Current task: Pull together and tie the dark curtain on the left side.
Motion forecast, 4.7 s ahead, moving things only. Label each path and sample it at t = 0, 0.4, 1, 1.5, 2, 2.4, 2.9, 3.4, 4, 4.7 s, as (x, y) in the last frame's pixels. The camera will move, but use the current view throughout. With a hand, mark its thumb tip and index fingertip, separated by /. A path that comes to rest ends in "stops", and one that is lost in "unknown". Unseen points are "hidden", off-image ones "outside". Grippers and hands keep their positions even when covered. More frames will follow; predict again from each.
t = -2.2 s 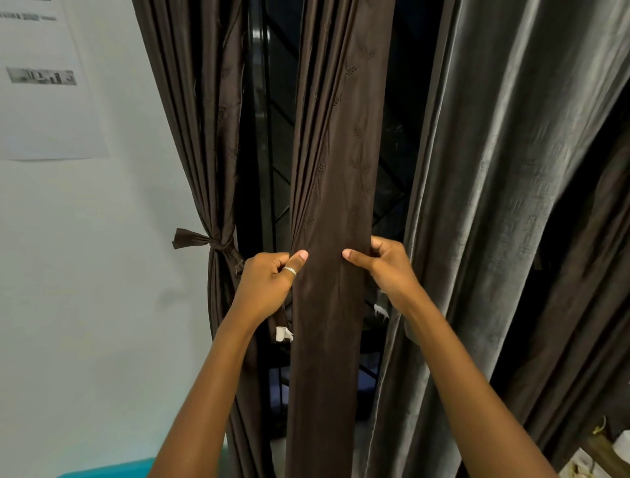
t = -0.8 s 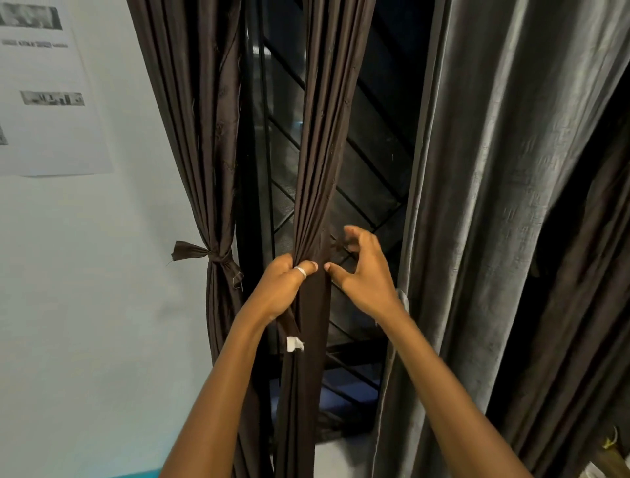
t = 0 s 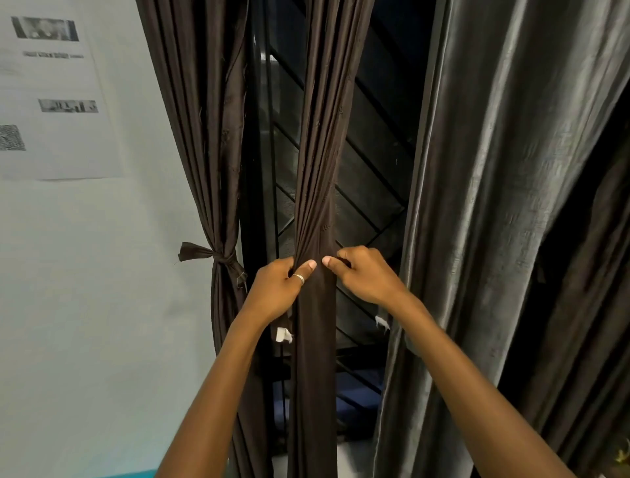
brown fabric tieback: (283, 320) (314, 299) (321, 284) (317, 283) (320, 277) (323, 273) (322, 273) (313, 272) (302, 264) (302, 259)
left hand: (314, 260)/(301, 277) (312, 261)/(295, 276) (307, 259)/(295, 283) (311, 258)/(303, 279) (323, 279)/(322, 260) (318, 265)/(316, 266) (318, 260)/(310, 263) (303, 261)/(300, 267) (298, 265)/(305, 272) (306, 272)/(305, 266)
right hand: (324, 257)/(344, 278) (331, 266)/(318, 273) (332, 266)/(306, 281) (325, 267)/(302, 273) (319, 270)/(300, 265) (324, 267)/(307, 272) (302, 288)/(302, 271) (314, 287)/(323, 256) (309, 263)/(306, 262) (308, 251)/(325, 240)

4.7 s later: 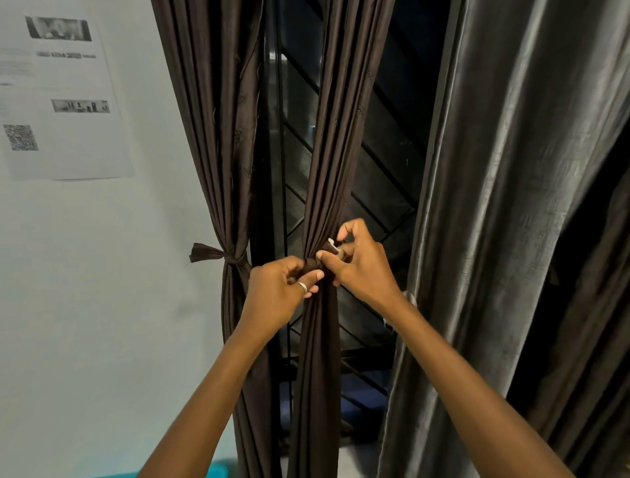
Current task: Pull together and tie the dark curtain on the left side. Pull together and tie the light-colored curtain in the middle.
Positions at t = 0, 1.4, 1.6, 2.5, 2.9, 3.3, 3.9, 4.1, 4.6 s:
dark brown curtain: (322, 227) (320, 231) (323, 231) (322, 234) (319, 234) (321, 235) (354, 236) stops
brown fabric tieback: (315, 261) (321, 269) (320, 268) (318, 272) (318, 273) (321, 272) (352, 262) stops
gray fabric tieback: (411, 304) (411, 304) (411, 304) (411, 304) (411, 304) (411, 304) (411, 304) (411, 304) (420, 314)
left hand: (318, 275)/(318, 269) (313, 256)/(304, 268) (311, 254)/(304, 268) (301, 264)/(290, 274) (295, 266)/(282, 275) (302, 264)/(292, 273) (333, 301)/(349, 304) (345, 308)/(360, 306) (367, 317)/(378, 317)
right hand: (321, 253)/(338, 242) (314, 284)/(318, 264) (316, 279)/(325, 262) (337, 276)/(339, 267) (348, 275)/(349, 270) (344, 279)/(339, 273) (389, 301)/(386, 293) (413, 306)/(409, 301) (411, 301)/(418, 304)

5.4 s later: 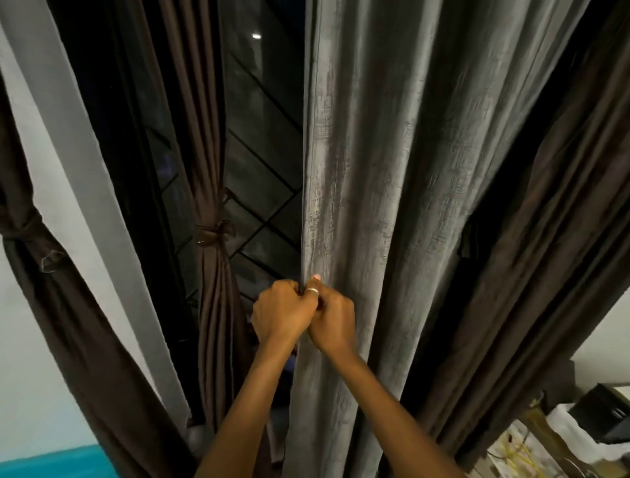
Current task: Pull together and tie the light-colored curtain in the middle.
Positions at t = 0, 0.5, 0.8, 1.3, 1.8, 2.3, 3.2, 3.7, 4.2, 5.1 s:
light gray textured curtain: (374, 246) (391, 255) (398, 252) (371, 242) (392, 248) (396, 243) (409, 247) (390, 247) (403, 251) (412, 250)
gray fabric tieback: (307, 320) (352, 357) (344, 384) (298, 381) (350, 381) (352, 381) (343, 378) (334, 374) (361, 380) (363, 373)
left hand: (317, 272)/(304, 306) (315, 294)/(316, 323) (317, 297)/(310, 334) (277, 295)/(278, 329) (329, 297)/(329, 327) (349, 286)/(330, 323) (323, 291)/(321, 324) (315, 289)/(312, 322) (345, 292)/(338, 322) (342, 287)/(340, 318)
right hand: (309, 288)/(303, 306) (330, 326)/(324, 319) (375, 285)/(399, 269) (398, 280)/(419, 297) (339, 311)/(336, 320) (335, 312)/(335, 316) (441, 278)/(490, 268) (444, 285)/(457, 302) (358, 309)/(355, 317) (365, 315)/(362, 301)

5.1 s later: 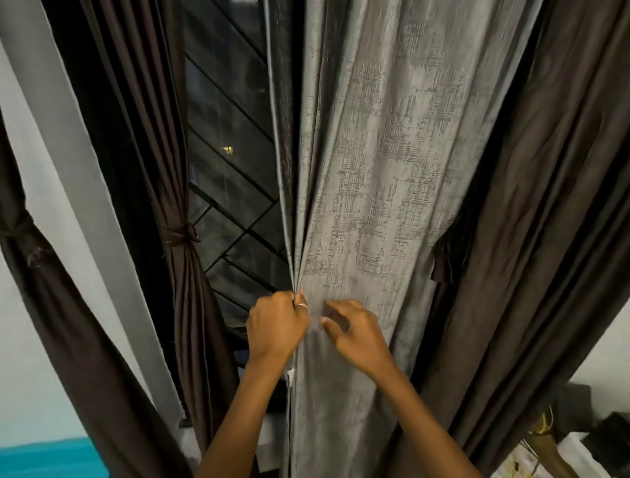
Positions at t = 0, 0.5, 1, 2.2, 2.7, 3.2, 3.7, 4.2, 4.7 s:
light gray textured curtain: (362, 256) (359, 256) (361, 259) (389, 260) (374, 259) (368, 257) (349, 259) stops
gray fabric tieback: (290, 370) (290, 363) (291, 363) (316, 369) (304, 360) (292, 359) (324, 366) (317, 370) (299, 368)
left hand: (297, 291)/(291, 319) (296, 292)/(284, 321) (298, 291)/(288, 321) (331, 288)/(319, 319) (312, 289)/(298, 317) (302, 287)/(285, 315) (331, 293)/(317, 322) (337, 290)/(323, 324) (327, 294)/(303, 322)
right hand: (323, 320)/(322, 306) (387, 281)/(415, 267) (392, 291)/(397, 300) (329, 322)/(320, 323) (429, 278)/(454, 266) (422, 284)/(422, 283) (359, 318)/(354, 324) (327, 317)/(321, 313) (344, 313)/(348, 294)

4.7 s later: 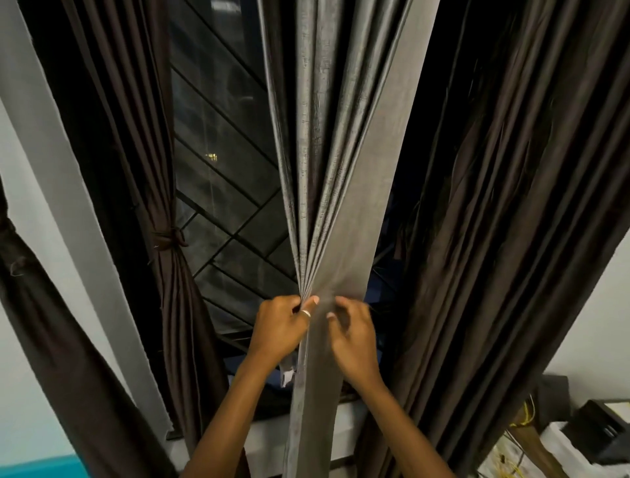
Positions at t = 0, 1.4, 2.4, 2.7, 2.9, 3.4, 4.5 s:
light gray textured curtain: (333, 258) (325, 264) (315, 260) (323, 263) (323, 264) (320, 261) (314, 260)
gray fabric tieback: (288, 369) (304, 378) (286, 372) (351, 339) (357, 343) (347, 305) (320, 336)
left hand: (314, 296)/(292, 324) (323, 305)/(321, 327) (320, 304)/(323, 294) (329, 315)/(333, 296) (328, 317)/(335, 300) (318, 310)/(323, 302) (306, 303)/(294, 318)
right hand: (331, 313)/(335, 295) (298, 327)/(313, 303) (328, 304)/(329, 296) (331, 321)/(315, 304) (325, 325)/(312, 319) (320, 312)/(332, 326) (329, 305)/(316, 311)

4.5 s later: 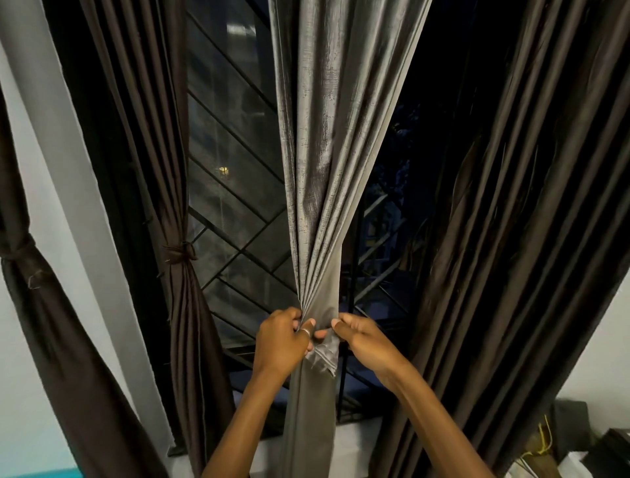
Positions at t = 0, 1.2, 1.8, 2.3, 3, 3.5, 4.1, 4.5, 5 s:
light gray textured curtain: (319, 276) (316, 280) (315, 279) (311, 278) (302, 276) (300, 274) (306, 276) (308, 280) (302, 276)
gray fabric tieback: (323, 353) (324, 352) (323, 351) (322, 333) (309, 345) (300, 326) (309, 316) (315, 314) (312, 326)
left hand: (309, 319)/(298, 334) (324, 345)/(323, 326) (314, 336)/(315, 322) (317, 329)/(321, 314) (303, 333)/(308, 318) (288, 331)/(300, 329) (308, 347)/(299, 326) (307, 367)/(307, 350) (313, 323)/(307, 323)
right hand: (333, 322)/(320, 328) (324, 326)/(316, 327) (321, 331)/(325, 322) (304, 355)/(299, 349) (302, 355)/(313, 370) (306, 326)/(305, 325) (303, 312)/(314, 313) (307, 312)/(319, 304) (311, 341)/(303, 316)

